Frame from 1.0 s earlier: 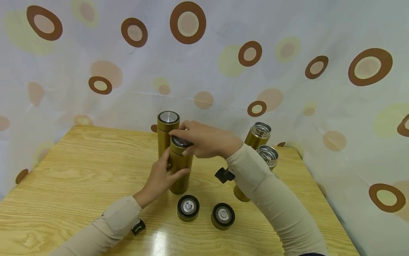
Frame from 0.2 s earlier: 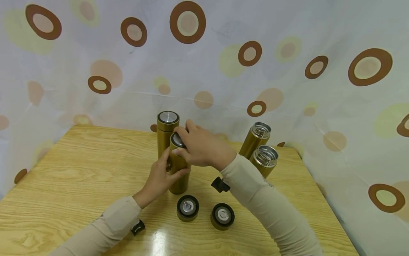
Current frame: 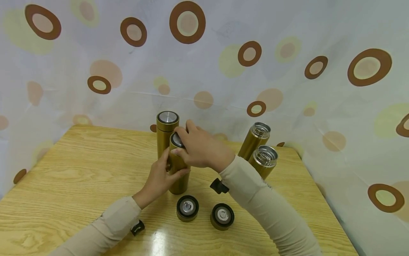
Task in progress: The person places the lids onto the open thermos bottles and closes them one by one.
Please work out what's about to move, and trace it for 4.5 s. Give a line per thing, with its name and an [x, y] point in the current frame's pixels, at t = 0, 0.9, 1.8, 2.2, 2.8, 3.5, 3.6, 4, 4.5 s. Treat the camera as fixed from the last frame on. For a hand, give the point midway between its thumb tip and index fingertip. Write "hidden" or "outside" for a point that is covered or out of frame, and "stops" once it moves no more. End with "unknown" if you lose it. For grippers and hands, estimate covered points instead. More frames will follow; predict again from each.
gold thermos lid with steel top: [187, 208] [187, 208] [187, 208] [186, 207] [186, 207] [218, 203] [229, 205] [268, 213] [286, 217]
left hand: [190, 157] [189, 158] [189, 157] [189, 157] [189, 157] [186, 154] [184, 152] [198, 150] [245, 157]
right hand: [180, 140] [182, 139] [195, 194] [191, 207] [191, 206] [220, 199] [230, 200] [266, 208] [285, 211]

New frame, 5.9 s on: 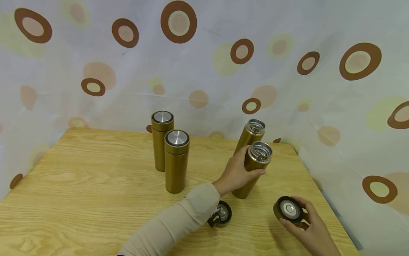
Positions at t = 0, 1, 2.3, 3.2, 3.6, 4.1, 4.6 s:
gold thermos lid with steel top: [288, 210] [296, 176] [269, 143] [263, 148] stops
right hand: [287, 203] [296, 170] [267, 141] [260, 146] [260, 145] [262, 149] [259, 147]

